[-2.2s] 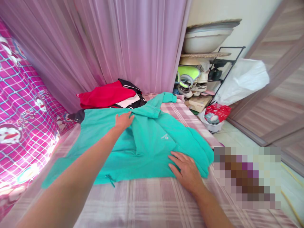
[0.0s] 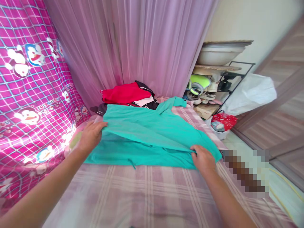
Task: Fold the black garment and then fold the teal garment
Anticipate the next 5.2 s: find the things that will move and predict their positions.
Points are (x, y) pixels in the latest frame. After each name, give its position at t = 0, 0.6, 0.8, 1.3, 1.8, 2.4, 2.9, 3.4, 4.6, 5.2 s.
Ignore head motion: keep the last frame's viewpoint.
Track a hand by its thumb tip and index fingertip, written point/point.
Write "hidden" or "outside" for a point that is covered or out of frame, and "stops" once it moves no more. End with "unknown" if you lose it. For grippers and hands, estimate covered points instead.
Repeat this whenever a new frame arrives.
teal long-sleeved top: (154, 130) (152, 134) (152, 134) (151, 135) (148, 135) (147, 134) (147, 134) (149, 135) (151, 137) (151, 137)
left hand: (101, 129)/(108, 125) (96, 151)/(102, 148) (97, 153)/(103, 150) (94, 158)/(101, 155) (114, 147)/(115, 141) (123, 147)/(122, 138) (121, 147)/(122, 138) (118, 146)/(118, 145) (112, 171)/(117, 160) (123, 153)/(122, 144)
right hand: (194, 152)/(190, 149) (199, 157)/(192, 154) (199, 159)/(192, 157) (200, 160)/(192, 157) (169, 144)/(165, 137) (140, 147)/(143, 138) (187, 151)/(185, 145) (204, 171)/(193, 166) (205, 167)/(197, 163) (170, 148)/(169, 142)

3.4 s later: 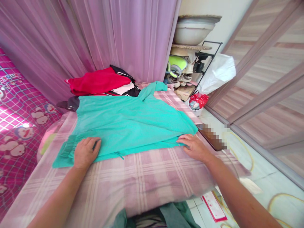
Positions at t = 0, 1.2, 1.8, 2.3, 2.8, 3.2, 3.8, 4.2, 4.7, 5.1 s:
left hand: (101, 141)/(101, 140) (98, 167)/(103, 155) (108, 147)/(106, 138) (109, 140)/(106, 131) (103, 138)/(103, 131) (99, 148)/(98, 138) (82, 154)/(87, 150) (81, 160)/(87, 156) (116, 142)/(116, 133) (117, 143)/(116, 133)
right hand: (185, 145)/(176, 143) (186, 141)/(179, 140) (155, 132)/(154, 126) (159, 125)/(159, 125) (162, 132)/(161, 126) (162, 132)/(159, 125) (166, 136)/(162, 136) (166, 142)/(162, 142) (159, 144)/(156, 142) (158, 143)/(156, 144)

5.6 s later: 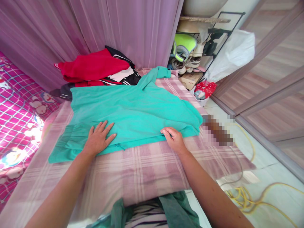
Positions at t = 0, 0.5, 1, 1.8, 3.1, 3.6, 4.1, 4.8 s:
right hand: (163, 130)/(160, 133) (131, 126)/(129, 118) (130, 129)/(130, 120) (155, 127)/(154, 118) (192, 109)/(192, 107) (186, 112)/(184, 111) (172, 116)/(172, 111) (178, 115)/(180, 110)

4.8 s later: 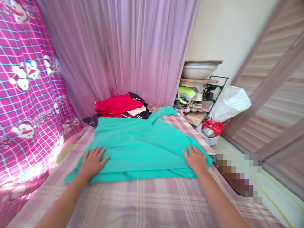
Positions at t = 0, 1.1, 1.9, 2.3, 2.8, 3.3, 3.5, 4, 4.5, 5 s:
left hand: (107, 158)/(105, 149) (86, 178)/(96, 166) (73, 188)/(87, 177) (75, 188)/(81, 184) (124, 190)/(128, 180) (164, 200)/(165, 187) (166, 196)/(165, 188) (191, 202)/(185, 179) (178, 199)/(174, 178) (178, 199)/(175, 180)
right hand: (186, 151)/(188, 146) (197, 171)/(185, 165) (204, 181)/(190, 168) (201, 186)/(192, 178) (185, 169)/(185, 165) (185, 160)/(186, 158) (185, 161)/(185, 157) (193, 158)/(191, 154) (199, 167)/(201, 163) (199, 167)/(200, 160)

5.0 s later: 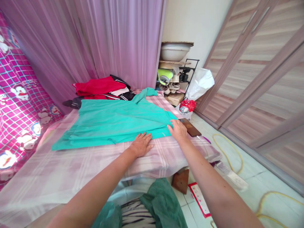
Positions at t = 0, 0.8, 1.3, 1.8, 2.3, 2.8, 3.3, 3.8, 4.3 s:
left hand: (153, 146)/(152, 138) (136, 133)/(136, 133) (120, 135)/(125, 132) (83, 135)/(89, 133) (79, 148)/(87, 141) (107, 133)/(104, 126) (101, 134)/(101, 128) (91, 131)/(93, 129) (93, 135)/(93, 128)
right hand: (168, 125)/(170, 121) (167, 128)/(165, 127) (168, 128)/(164, 127) (168, 128)/(164, 127) (169, 128)/(165, 128) (129, 129)/(130, 122) (156, 129)/(157, 124) (156, 130)/(157, 125) (123, 125)/(124, 118)

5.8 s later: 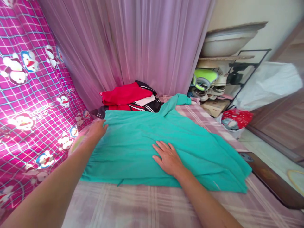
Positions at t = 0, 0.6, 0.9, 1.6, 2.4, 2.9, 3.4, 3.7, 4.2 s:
teal long-sleeved top: (159, 144) (156, 146) (157, 147) (154, 145) (155, 149) (153, 144) stops
left hand: (107, 124)/(106, 120) (116, 112)/(114, 113) (119, 112)/(116, 113) (145, 138)/(144, 132) (147, 143)/(147, 133) (147, 141)/(147, 133) (147, 140)/(146, 133) (157, 135)/(155, 129) (124, 134)/(122, 126)
right hand: (153, 156)/(152, 146) (152, 156)/(152, 146) (152, 156)/(152, 146) (156, 149)/(154, 142) (178, 116)/(180, 115) (164, 132)/(165, 126) (161, 134)/(163, 128) stops

